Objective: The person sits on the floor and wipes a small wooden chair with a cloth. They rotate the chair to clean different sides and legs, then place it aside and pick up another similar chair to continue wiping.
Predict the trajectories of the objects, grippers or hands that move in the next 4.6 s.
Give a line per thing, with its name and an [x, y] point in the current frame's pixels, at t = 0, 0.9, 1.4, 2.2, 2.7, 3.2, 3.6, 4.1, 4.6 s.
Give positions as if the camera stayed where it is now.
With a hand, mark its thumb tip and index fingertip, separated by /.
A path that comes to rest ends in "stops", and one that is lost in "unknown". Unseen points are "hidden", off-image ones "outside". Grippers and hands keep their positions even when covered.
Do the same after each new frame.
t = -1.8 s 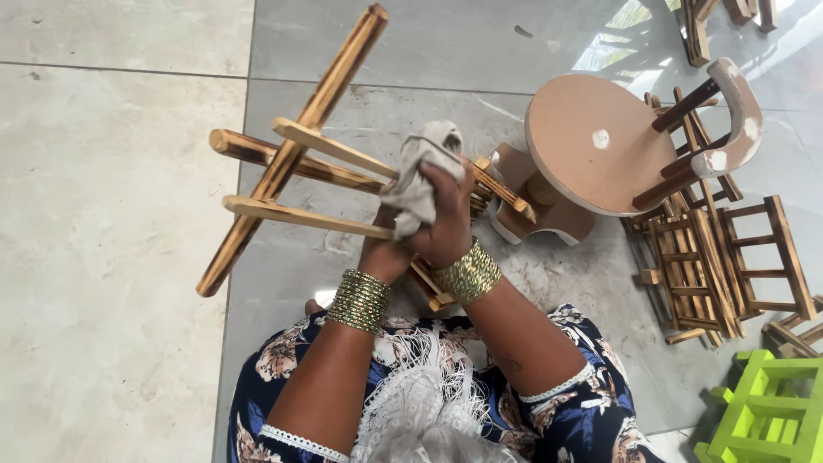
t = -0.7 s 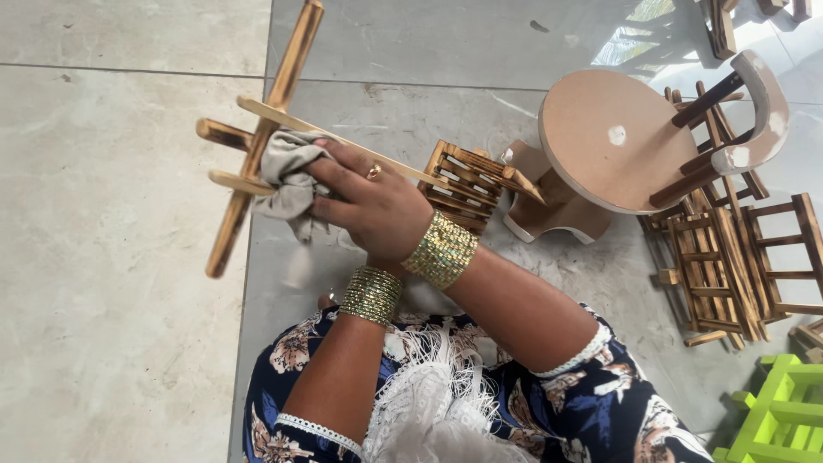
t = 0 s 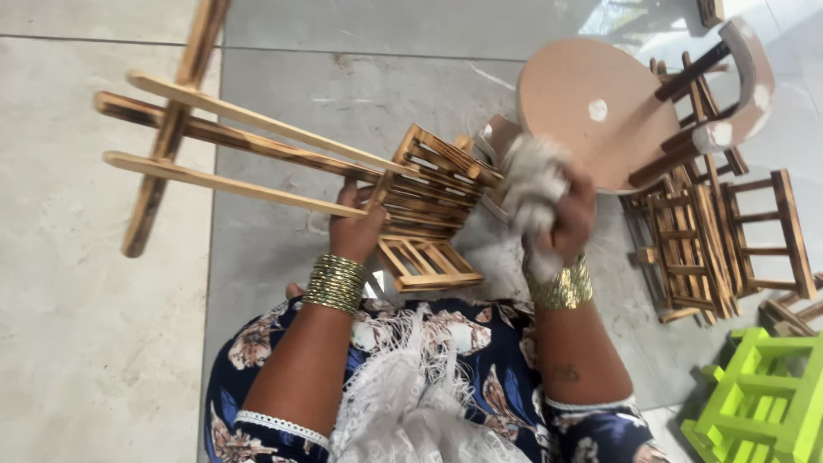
grey wiping cloth: [531, 184] [503, 165] [522, 177] [517, 165] [507, 178] [483, 180] [443, 183] [434, 171] [445, 189]
small scorched-wood slatted chair with long poles: [422, 208] [404, 208] [410, 213] [413, 207] [409, 201] [404, 193] [413, 195] [420, 200] [415, 194]
left hand: [381, 207]/[355, 169] [360, 206]/[330, 160] [369, 210]/[340, 157] [366, 203]/[333, 158] [362, 200]/[317, 163] [363, 196]/[327, 168] [381, 201]/[346, 171] [389, 207]/[349, 170] [382, 203]/[346, 176]
right hand: [506, 213]/[518, 193] [495, 197]/[493, 170] [515, 195]/[519, 169] [502, 195]/[510, 165] [499, 194]/[507, 161] [488, 194]/[489, 171] [446, 211]/[446, 169] [440, 197]/[454, 157] [449, 213]/[449, 193]

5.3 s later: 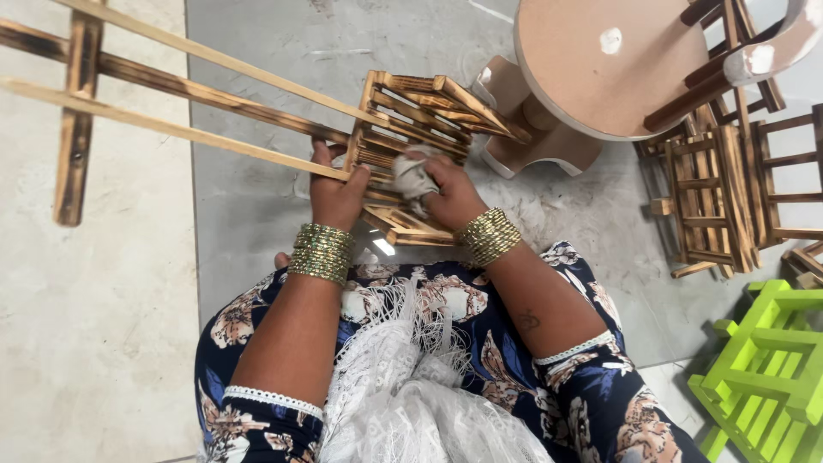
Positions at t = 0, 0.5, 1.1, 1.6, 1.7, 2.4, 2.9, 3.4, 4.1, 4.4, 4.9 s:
grey wiping cloth: [413, 175] [447, 169] [408, 140] [435, 153] [439, 156] [421, 171] [400, 179] [411, 193] [430, 207] [484, 168] [425, 168]
small scorched-wood slatted chair with long poles: [405, 157] [408, 162] [427, 183] [423, 170] [415, 165] [416, 154] [418, 144] [386, 157] [384, 152] [377, 146] [384, 148]
left hand: [364, 170]/[328, 140] [370, 171]/[342, 145] [390, 183]/[365, 143] [388, 175]/[349, 139] [376, 171]/[339, 140] [375, 179]/[332, 138] [372, 163]/[337, 131] [331, 164]/[292, 145] [331, 160]/[307, 143] [318, 162]/[301, 159] [313, 157]/[325, 157]
right hand: [423, 188]/[412, 158] [455, 177]/[452, 156] [431, 167]/[418, 131] [451, 174]/[441, 151] [454, 169]/[442, 147] [439, 189]/[412, 165] [412, 203]/[392, 176] [423, 200]/[402, 185] [443, 219]/[418, 190] [489, 178]/[486, 146] [420, 201]/[410, 185]

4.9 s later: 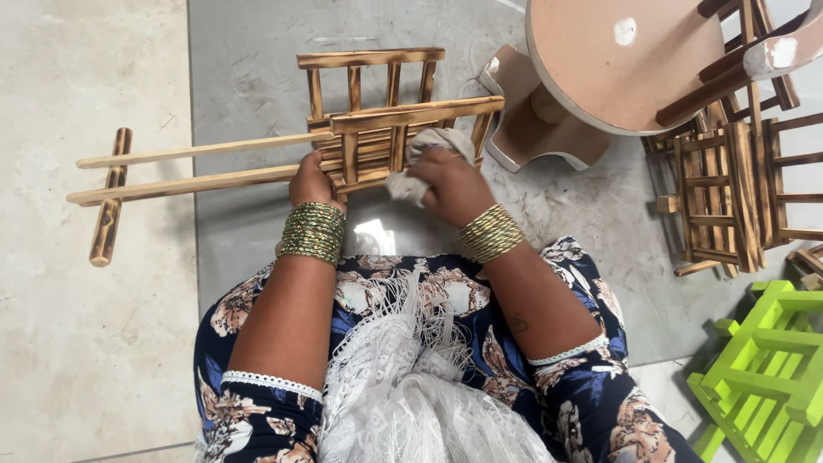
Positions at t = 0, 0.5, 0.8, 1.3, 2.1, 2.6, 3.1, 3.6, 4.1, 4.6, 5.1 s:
grey wiping cloth: [427, 161] [511, 112] [491, 123] [494, 114] [434, 145] [401, 162] [492, 350] outside outside outside outside
small scorched-wood slatted chair with long poles: [386, 139] [384, 124] [383, 119] [386, 114] [414, 110] [312, 104] [384, 206] [625, 363] outside outside outside
left hand: [314, 147]/[326, 147] [311, 148]/[322, 143] [312, 155]/[331, 151] [300, 157]/[319, 143] [311, 153]/[340, 150] [250, 138]/[268, 126] [270, 223]/[290, 191] [532, 291]/[533, 222] outside/[763, 435] outside outside
right hand: [421, 194]/[412, 177] [508, 118]/[534, 96] [464, 137]/[499, 117] [495, 112]/[481, 99] [447, 136]/[431, 133] [387, 166]/[383, 155] [454, 351]/[483, 309] outside outside outside outside

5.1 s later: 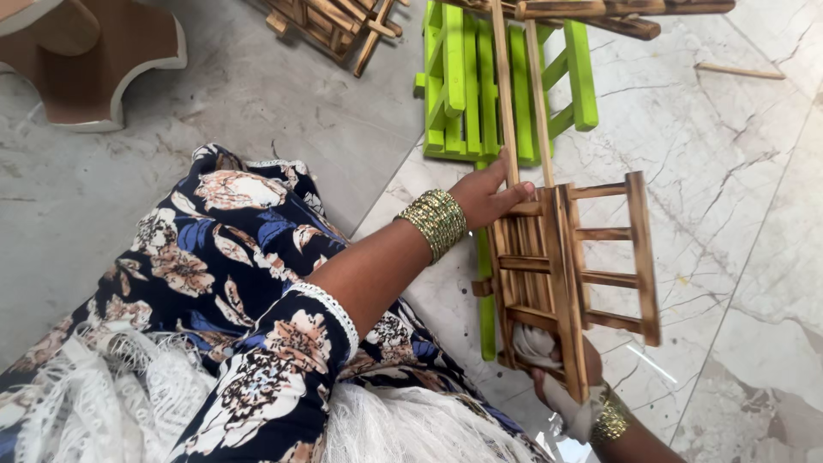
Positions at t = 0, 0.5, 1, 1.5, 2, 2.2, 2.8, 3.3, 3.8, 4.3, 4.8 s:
grey wiping cloth: [547, 360] [511, 340] [473, 335] [324, 130] [302, 31] [301, 32] [343, 22] [311, 163] [186, 242] [13, 257] outside
small scorched-wood slatted chair with long poles: [547, 264] [366, 248] [218, 129] stops
small scorched-wood slatted chair with long poles: [328, 19] [328, 19] [328, 19] [328, 19] outside outside outside outside [73, 34] outside [41, 188]
left hand: [529, 189]/[506, 149] [453, 198]/[456, 164] [400, 155]/[403, 134] [252, 119]/[247, 96] [283, 51]/[270, 42] [282, 54]/[265, 49] [323, 65]/[296, 34] [273, 128]/[236, 81] [102, 197]/[104, 183] outside outside
right hand: [559, 336]/[551, 335] [499, 334]/[515, 306] [447, 321]/[459, 315] [302, 123]/[307, 104] [289, 23]/outside [290, 25]/outside outside [278, 131]/[276, 105] [132, 213]/[121, 211] outside [30, 240]/outside

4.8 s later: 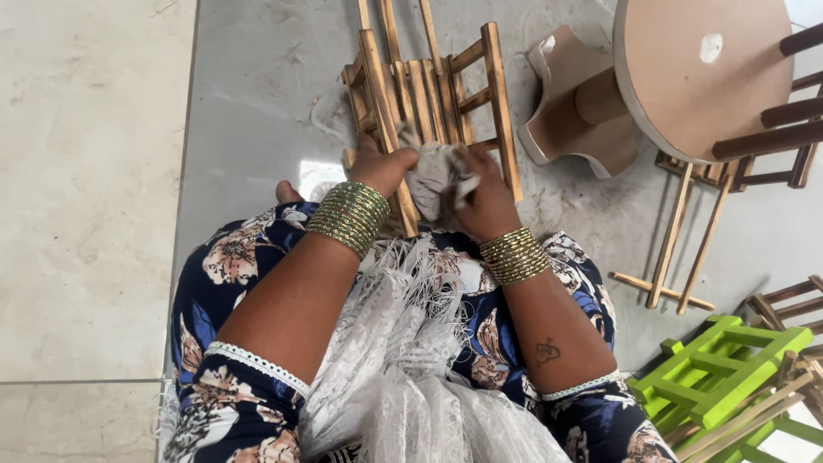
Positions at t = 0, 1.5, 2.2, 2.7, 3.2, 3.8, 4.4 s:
grey wiping cloth: [435, 175] [435, 90] [424, 63] [440, 139] [438, 166] [419, 107] [398, 46]
small scorched-wood slatted chair with long poles: [422, 118] [424, 107] stops
left hand: [412, 158]/[356, 133] [417, 148]/[373, 98] [408, 150]/[373, 101] [398, 136]/[369, 95] [400, 124]/[363, 94] [395, 137]/[368, 95] [409, 144]/[374, 98]
right hand: [450, 197]/[456, 154] [397, 116]/[394, 88] [387, 89]/[384, 74] [407, 183]/[402, 160] [456, 158]/[449, 133] [391, 164]/[391, 127] [390, 74]/[387, 45]

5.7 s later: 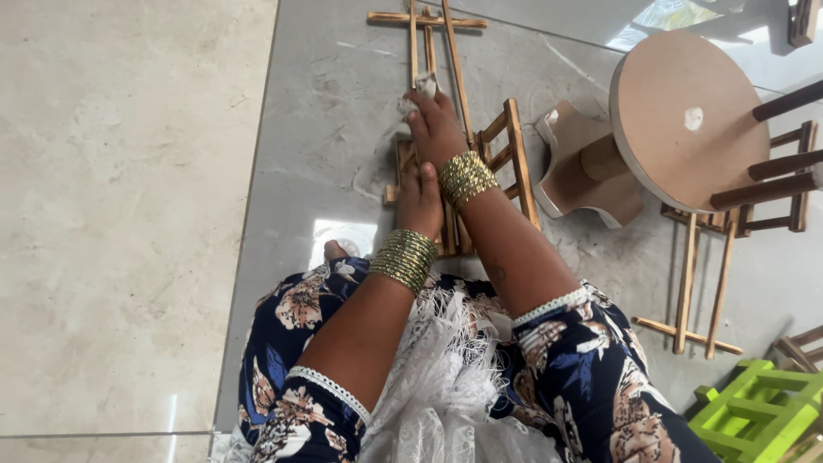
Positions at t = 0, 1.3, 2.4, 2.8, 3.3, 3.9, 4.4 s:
grey wiping cloth: [422, 90] [414, 144] [453, 233] [441, 247] [456, 171] [460, 128] [467, 195]
left hand: [429, 165]/[426, 167] [421, 170]/[399, 148] [439, 187]/[404, 154] [434, 203]/[413, 163] [441, 193]/[410, 162] [442, 207]/[417, 165] [436, 202]/[417, 167]
right hand: [413, 111]/[411, 89] [420, 148]/[414, 124] [466, 243]/[457, 213] [438, 257]/[433, 233] [440, 190]/[449, 160] [451, 142]/[444, 120] [458, 223]/[458, 196]

